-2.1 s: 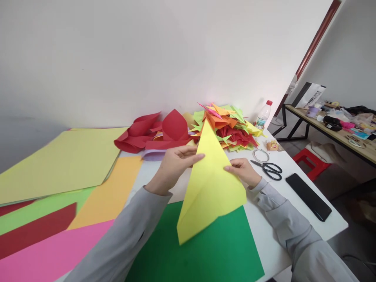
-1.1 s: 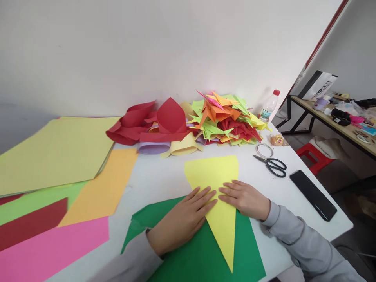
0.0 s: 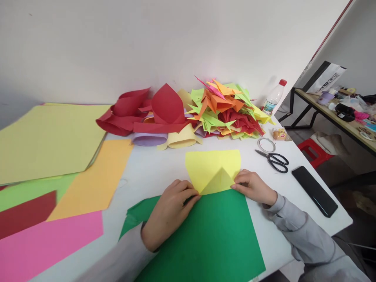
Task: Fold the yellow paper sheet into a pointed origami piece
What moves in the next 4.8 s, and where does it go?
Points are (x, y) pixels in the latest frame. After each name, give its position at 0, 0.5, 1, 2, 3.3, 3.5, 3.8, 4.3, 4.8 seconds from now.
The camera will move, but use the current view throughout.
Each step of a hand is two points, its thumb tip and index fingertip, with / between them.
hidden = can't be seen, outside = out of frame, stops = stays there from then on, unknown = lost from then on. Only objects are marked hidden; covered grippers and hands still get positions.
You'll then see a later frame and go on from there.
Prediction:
left hand: (200, 194)/(200, 199) (199, 186)/(197, 194) (200, 185)/(196, 194) (201, 188)/(199, 194) (201, 188)/(198, 192) (200, 189)/(199, 193) (202, 191)/(218, 182) (220, 188)/(222, 171) (219, 187)/(222, 171)
right hand: (231, 186)/(234, 192) (230, 178)/(233, 183) (230, 177)/(229, 173) (232, 179)/(226, 170) stops

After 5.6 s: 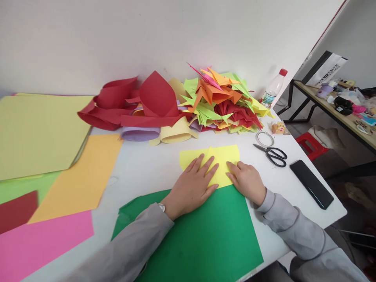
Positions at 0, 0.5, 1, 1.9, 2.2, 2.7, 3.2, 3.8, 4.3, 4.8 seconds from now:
right hand: (228, 174)/(227, 163) (226, 188)/(219, 187) (220, 191)/(221, 191) (231, 185)/(230, 187) (243, 176)/(241, 183) (235, 181)/(232, 189) (217, 183)/(210, 178) stops

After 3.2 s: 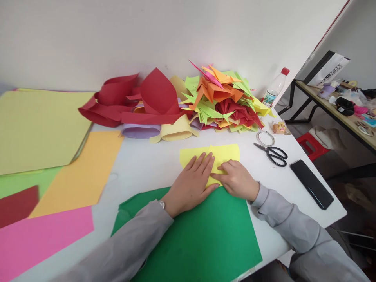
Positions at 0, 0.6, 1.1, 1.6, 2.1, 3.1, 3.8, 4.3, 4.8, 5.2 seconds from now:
bright yellow folded paper: (213, 164) (211, 165) (210, 166) (210, 166) (210, 166) (216, 165) (219, 162) (208, 165) (209, 165) (204, 165)
left hand: (219, 184)/(215, 159) (205, 191)/(217, 176) (200, 199)/(205, 196) (189, 199)/(196, 202) (201, 193)/(204, 189) (212, 188)/(213, 188) (207, 183)/(214, 180) (210, 188)/(219, 187) (210, 190)/(216, 190) (209, 189)/(217, 190)
right hand: (217, 181)/(210, 177) (216, 183)/(211, 176) (217, 182)/(211, 176) (217, 182)/(212, 176) (217, 183)/(211, 176) (217, 186)/(218, 188) (223, 181)/(219, 181) (220, 183)/(214, 182) (216, 187)/(215, 187) (219, 187)/(218, 185)

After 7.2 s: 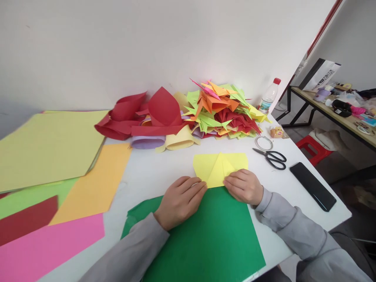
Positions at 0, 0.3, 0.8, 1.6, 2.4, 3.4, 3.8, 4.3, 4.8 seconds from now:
bright yellow folded paper: (219, 168) (216, 169) (216, 172) (214, 173) (216, 176) stops
left hand: (203, 191)/(210, 191) (204, 192)/(207, 194) (206, 189)/(215, 181) (199, 180)/(207, 175) (212, 194)/(217, 176) (212, 192)/(212, 171) (211, 193)/(217, 175) (213, 194)/(217, 177) (214, 196)/(216, 183)
right hand: (224, 186)/(222, 187) (222, 190)/(222, 187) (227, 184)/(219, 171) (221, 195)/(217, 172) (216, 182)/(215, 166) (224, 164)/(224, 149) (218, 178)/(219, 161) (214, 177)/(213, 165) (213, 172)/(212, 162)

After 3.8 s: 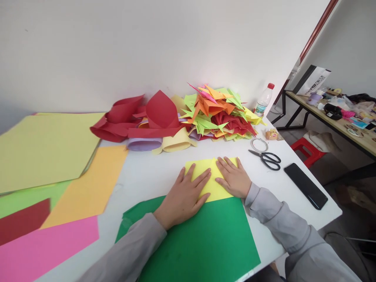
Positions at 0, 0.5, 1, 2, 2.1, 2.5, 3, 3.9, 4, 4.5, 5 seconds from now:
left hand: (207, 194)/(213, 175) (210, 195)/(213, 178) (210, 196)/(213, 183) (215, 208)/(208, 207) stops
right hand: (214, 179)/(215, 162) (211, 177)/(210, 166) (209, 173)/(208, 164) (201, 183)/(207, 161) (202, 181)/(207, 161) (201, 184)/(210, 177) (204, 179)/(208, 176) (210, 162)/(213, 163) (211, 160)/(213, 161) (212, 155)/(214, 156) (212, 153)/(215, 155)

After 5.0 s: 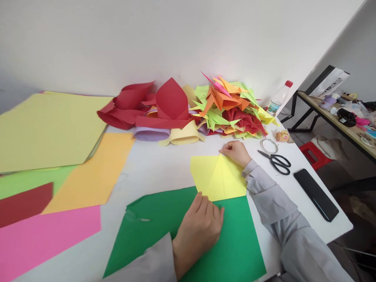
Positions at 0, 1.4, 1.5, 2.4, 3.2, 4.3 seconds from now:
left hand: (223, 208)/(213, 208) (210, 188)/(213, 184) (207, 185)/(213, 178) (204, 197)/(206, 207) (212, 179)/(216, 178) (224, 164)/(222, 159)
right hand: (220, 151)/(223, 153) (217, 159)/(223, 157) (218, 159)/(223, 157) (219, 157)/(223, 156) (227, 175)/(225, 166) (225, 174)/(225, 166)

